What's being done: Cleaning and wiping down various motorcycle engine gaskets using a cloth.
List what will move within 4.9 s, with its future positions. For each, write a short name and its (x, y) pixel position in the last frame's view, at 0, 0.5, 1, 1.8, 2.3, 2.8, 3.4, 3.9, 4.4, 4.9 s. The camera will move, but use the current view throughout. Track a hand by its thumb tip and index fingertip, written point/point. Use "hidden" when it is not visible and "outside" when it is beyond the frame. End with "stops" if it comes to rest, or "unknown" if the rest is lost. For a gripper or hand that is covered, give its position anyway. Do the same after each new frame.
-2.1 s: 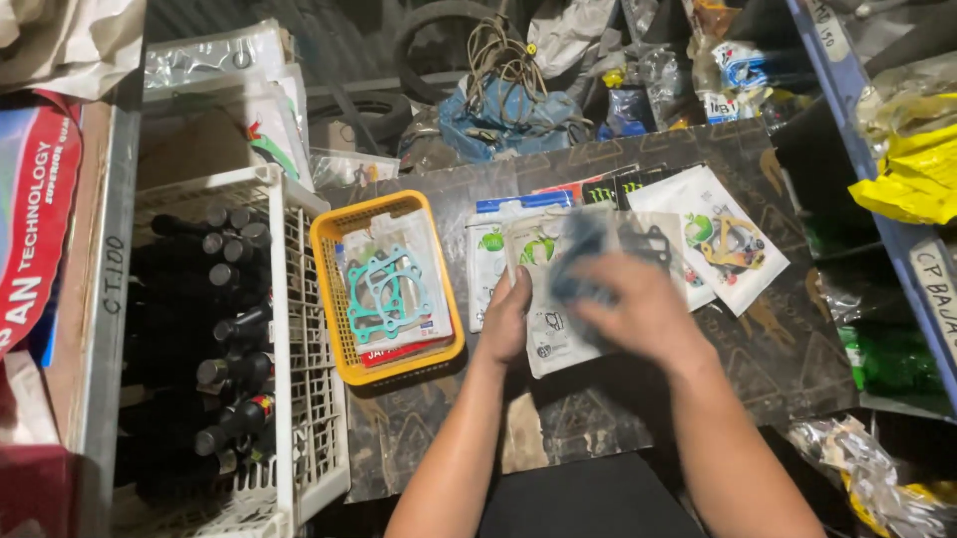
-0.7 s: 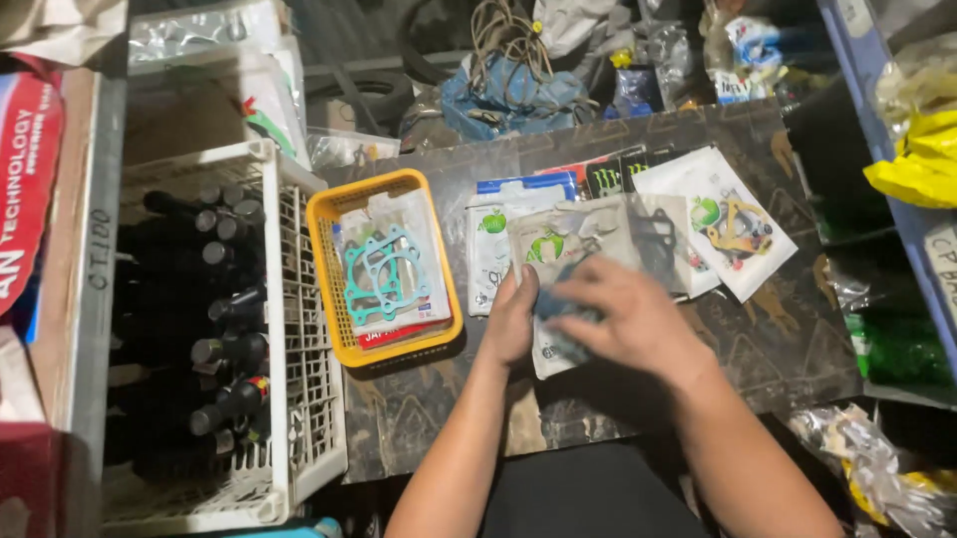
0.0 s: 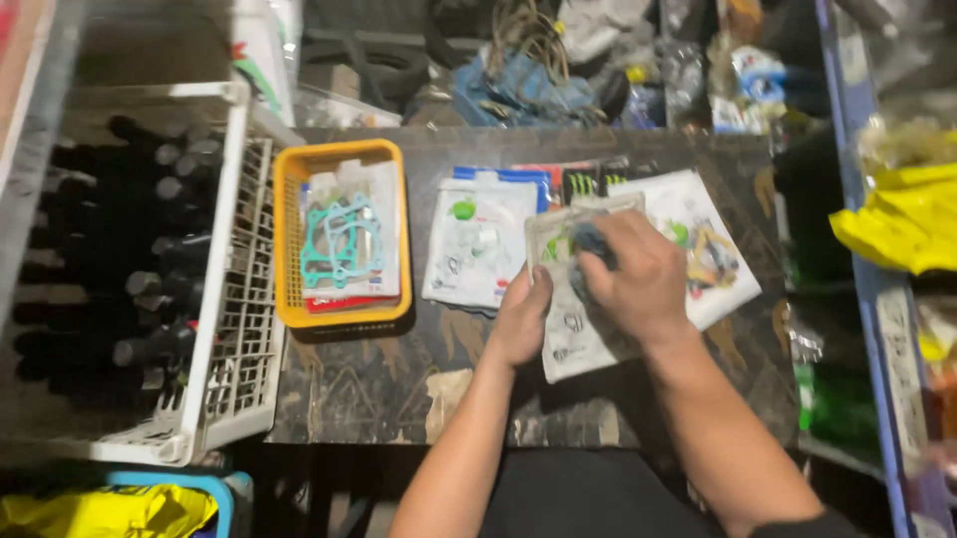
blue-grey cloth: (592, 251) (523, 270) (514, 282) (557, 276) (540, 265) (568, 286) (555, 304) (512, 275) (582, 257) (545, 265)
dusty white gasket packet with green apple logo: (589, 287) (544, 289) (541, 291) (581, 292) (550, 295) (574, 277) (557, 271) (534, 274) (544, 264) (549, 226)
left hand: (536, 269)/(569, 257) (492, 267)/(526, 254) (493, 264)/(528, 267) (534, 259)/(564, 281) (510, 261)/(521, 297) (526, 252)/(557, 276) (503, 257)/(534, 252) (489, 248)/(512, 255) (511, 252)/(524, 244) (497, 249)/(531, 231)
right hand: (577, 251)/(590, 226) (509, 284)/(520, 258) (496, 292)/(513, 272) (542, 287)/(563, 279) (526, 273)/(543, 270) (563, 314)/(555, 291) (556, 328)/(550, 316) (509, 282)/(509, 258) (572, 259)/(585, 232) (587, 324)/(540, 280)

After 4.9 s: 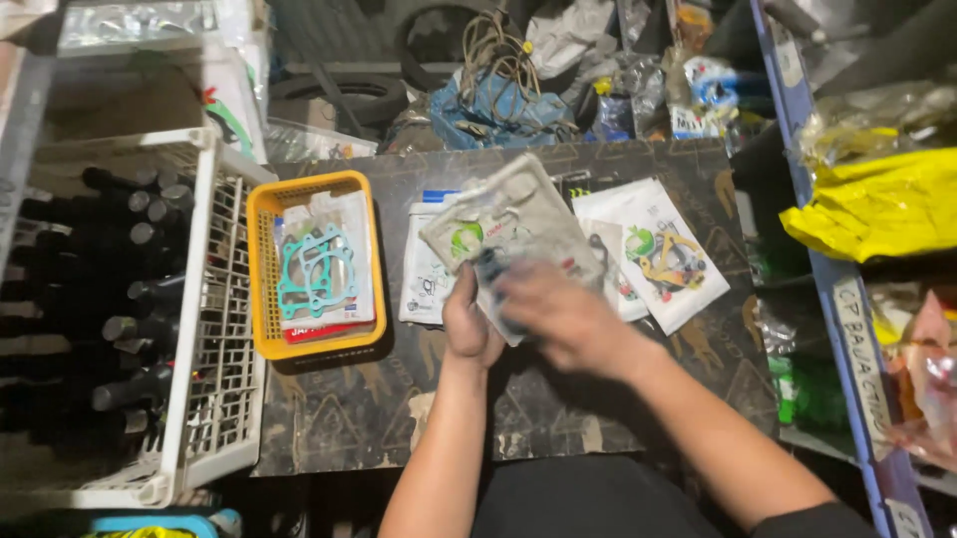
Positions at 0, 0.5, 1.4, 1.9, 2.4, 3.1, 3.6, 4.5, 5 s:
blue-grey cloth: (498, 284) (453, 292) (467, 251) (432, 267) (430, 294) (625, 282) (503, 323) (525, 235) (515, 239)
dusty white gasket packet with green apple logo: (511, 244) (499, 251) (525, 264) (489, 269) (472, 260) (535, 257) (478, 247) (536, 298) (540, 305)
left hand: (462, 268)/(495, 249) (433, 259)/(475, 268) (438, 270)/(499, 252) (408, 275)/(463, 261) (413, 262)/(455, 256) (521, 269)/(450, 238) (498, 251)/(500, 255) (513, 300)/(508, 260) (520, 310)/(519, 268)
right hand: (538, 340)/(495, 298) (470, 350)/(444, 317) (481, 307)/(457, 272) (446, 316)/(416, 282) (448, 348)/(419, 318) (603, 299)/(623, 245) (498, 353)/(493, 308) (536, 265)/(515, 244) (522, 257)/(501, 242)

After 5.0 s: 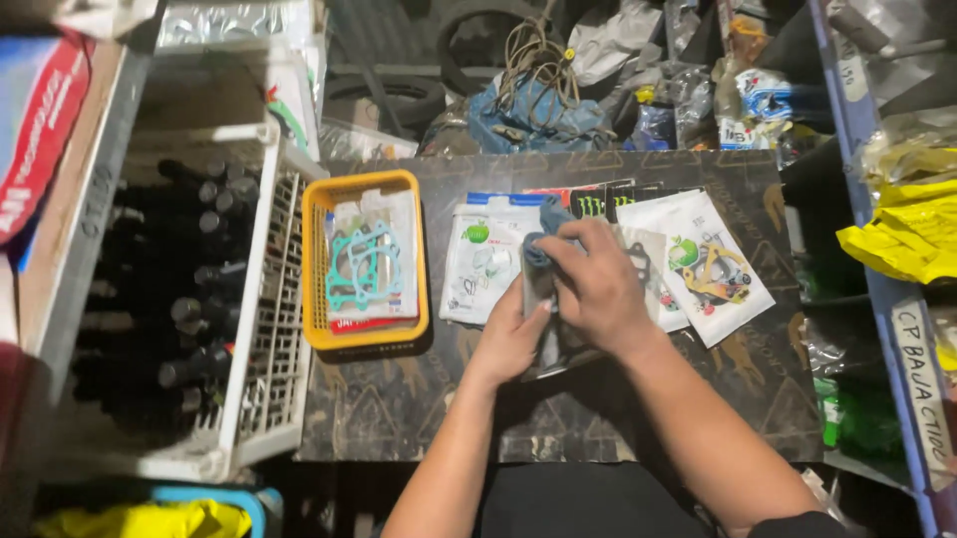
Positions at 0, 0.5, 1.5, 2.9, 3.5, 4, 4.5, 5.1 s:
blue-grey cloth: (549, 239) (552, 231) (589, 273) (582, 274) (546, 297) (518, 302) (529, 321) (540, 321)
dusty white gasket packet with green apple logo: (568, 306) (542, 312) (580, 310) (577, 313) (535, 285) (547, 283) (556, 281) (543, 284)
left hand: (548, 310)/(548, 268) (516, 308)/(525, 278) (537, 289)/(574, 280) (531, 294)/(564, 288) (485, 272)/(519, 263) (492, 273)/(518, 257) (506, 279)/(515, 253) (498, 280)/(502, 261)
right hand: (554, 257)/(534, 241) (571, 255)/(550, 236) (580, 296)/(599, 256) (573, 301)/(575, 268) (534, 308)/(546, 280) (522, 332)/(507, 280) (536, 340)/(529, 308) (523, 320)/(529, 305)

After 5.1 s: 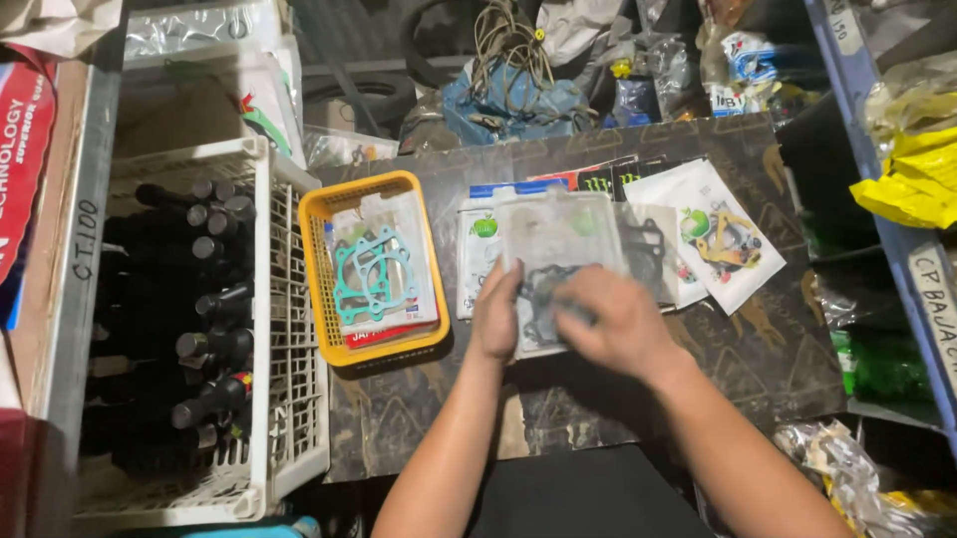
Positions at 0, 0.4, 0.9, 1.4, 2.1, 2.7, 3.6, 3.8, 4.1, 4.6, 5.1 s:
blue-grey cloth: (568, 309) (573, 327) (562, 283) (543, 317) (614, 267) (541, 315) (547, 320) (567, 274) (540, 265) (544, 257) (577, 271)
dusty white gasket packet with green apple logo: (562, 272) (571, 253) (577, 262) (550, 262) (565, 251) (540, 239) (555, 226) (521, 213) (505, 189) (501, 167) (517, 169)
left hand: (517, 272)/(517, 252) (533, 252)/(532, 226) (536, 256)/(545, 238) (510, 259)/(520, 242) (530, 255)/(539, 239) (494, 246)/(548, 243) (501, 239)/(552, 235) (482, 227)/(533, 214) (468, 205)/(525, 196) (492, 236)/(483, 226) (513, 220)/(523, 192)
right hand: (551, 311)/(555, 294) (572, 332)/(569, 314) (556, 303)/(557, 287) (532, 323)/(543, 313) (594, 273)/(601, 258) (533, 340)/(546, 333) (539, 343)/(569, 334) (556, 292)/(583, 288) (531, 268)/(557, 278) (538, 262)/(535, 251) (571, 270)/(569, 254)

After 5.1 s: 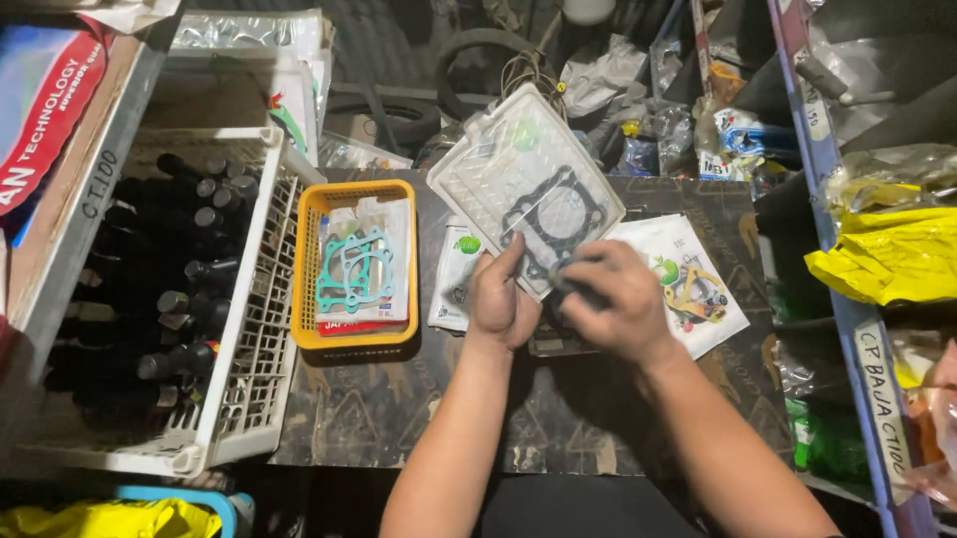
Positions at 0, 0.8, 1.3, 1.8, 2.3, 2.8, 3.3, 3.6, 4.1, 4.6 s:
blue-grey cloth: (571, 291) (565, 280) (586, 311) (629, 284) (585, 257) (637, 321) (575, 303) (530, 287) (611, 289) (620, 279)
dusty white gasket packet with green apple logo: (525, 190) (514, 218) (535, 236) (540, 256) (562, 291) (563, 276) (548, 266) (525, 268) (528, 262) (541, 241)
left hand: (515, 236)/(528, 212) (483, 251)/(498, 234) (520, 278)/(526, 254) (529, 294)/(530, 272) (525, 331)/(539, 312) (540, 309)/(533, 293) (564, 308)/(587, 302) (498, 298)/(514, 293) (490, 291)/(495, 281) (520, 270)/(476, 226)
right hand: (565, 290)/(564, 274) (566, 278)/(561, 271) (574, 319)/(567, 310) (624, 288)/(620, 277) (573, 242)/(583, 229) (635, 291)/(617, 268) (564, 310)/(554, 276) (513, 314)/(499, 286) (581, 281)/(597, 270) (598, 267)/(608, 248)

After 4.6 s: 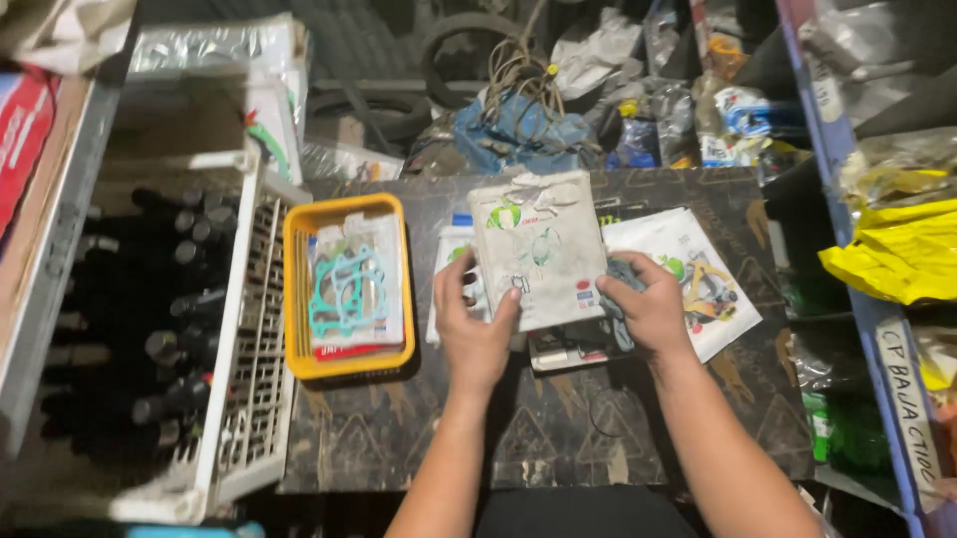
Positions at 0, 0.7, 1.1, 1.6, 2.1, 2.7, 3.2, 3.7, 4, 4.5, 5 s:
blue-grey cloth: (622, 291) (462, 311) (533, 314) (638, 319) (608, 321) (547, 320) (572, 303) (552, 301) (538, 301) (568, 294) (569, 304)
dusty white gasket packet with green apple logo: (538, 251) (376, 283) stops
small clear packet with black gasket: (583, 335) (583, 335) (583, 335) (622, 279) (583, 285) (511, 297) (553, 307) (540, 306) (513, 303) (534, 301) (560, 305)
left hand: (518, 294)/(469, 250) (409, 311)/(394, 282) (509, 309)/(503, 279) (618, 315)/(578, 281) (574, 319)/(540, 268) (506, 295)/(537, 289) (486, 291)/(560, 262) (504, 290)/(554, 276) (473, 284)/(535, 273) (488, 274)/(535, 266) (521, 289)/(559, 280)
right hand: (599, 281)/(608, 260) (439, 301)/(443, 279) (516, 305)/(521, 283) (619, 305)/(633, 274) (589, 307)/(601, 280) (525, 312)/(539, 285) (577, 321)/(566, 290) (548, 315)/(546, 283) (535, 308)/(532, 291) (562, 292)/(551, 280) (566, 307)/(566, 277)

